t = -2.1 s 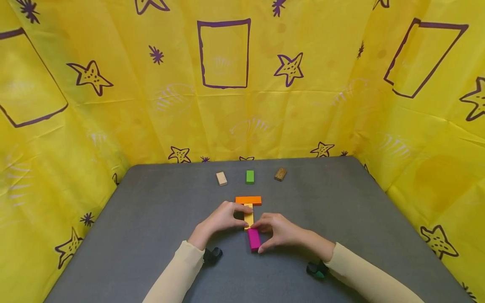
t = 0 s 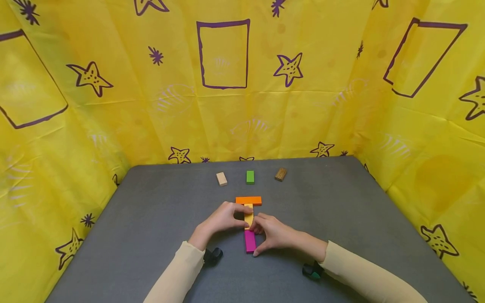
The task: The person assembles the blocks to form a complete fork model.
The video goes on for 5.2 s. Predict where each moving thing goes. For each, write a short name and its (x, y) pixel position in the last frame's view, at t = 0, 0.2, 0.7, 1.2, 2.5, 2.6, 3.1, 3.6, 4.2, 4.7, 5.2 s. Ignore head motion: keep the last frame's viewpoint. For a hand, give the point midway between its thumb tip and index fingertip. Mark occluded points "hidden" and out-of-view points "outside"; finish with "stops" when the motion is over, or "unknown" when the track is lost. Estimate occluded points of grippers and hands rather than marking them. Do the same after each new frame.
right hand: (249, 245) (249, 245) (248, 244) (249, 244) (249, 244) (249, 244) (257, 221) (267, 193) (281, 175) stops

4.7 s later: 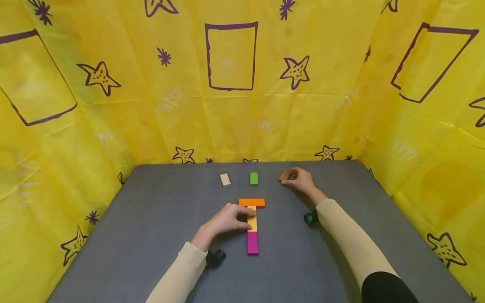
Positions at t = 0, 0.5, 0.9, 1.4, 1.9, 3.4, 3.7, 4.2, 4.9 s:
brown wooden block: (284, 176) (284, 176) (284, 176) (285, 176) (285, 176) (272, 180) (270, 181) (268, 184) (266, 188)
right hand: (286, 177) (284, 178) (284, 178) (284, 178) (284, 178) (271, 182) (269, 184) (267, 187) (265, 191)

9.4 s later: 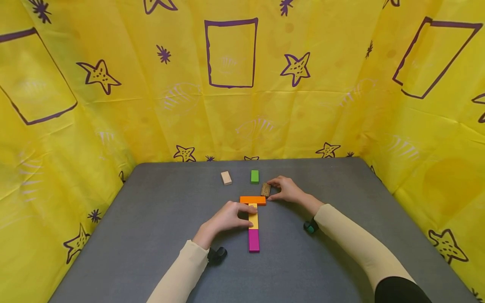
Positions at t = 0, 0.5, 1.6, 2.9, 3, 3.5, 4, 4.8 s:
right hand: (265, 192) (265, 192) (268, 183) (253, 175) stops

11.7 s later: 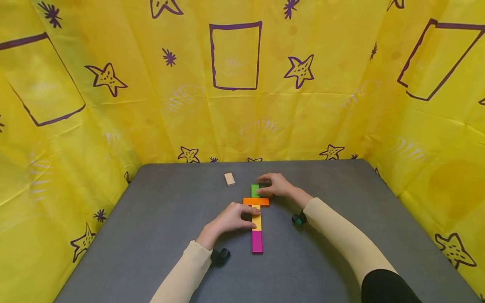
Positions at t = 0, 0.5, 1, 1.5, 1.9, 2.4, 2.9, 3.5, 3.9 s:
left hand: (256, 222) (256, 222) (256, 222) (256, 222) (257, 219) (243, 191) (230, 180) (226, 180) (226, 180)
right hand: (255, 187) (260, 189) (263, 196) stops

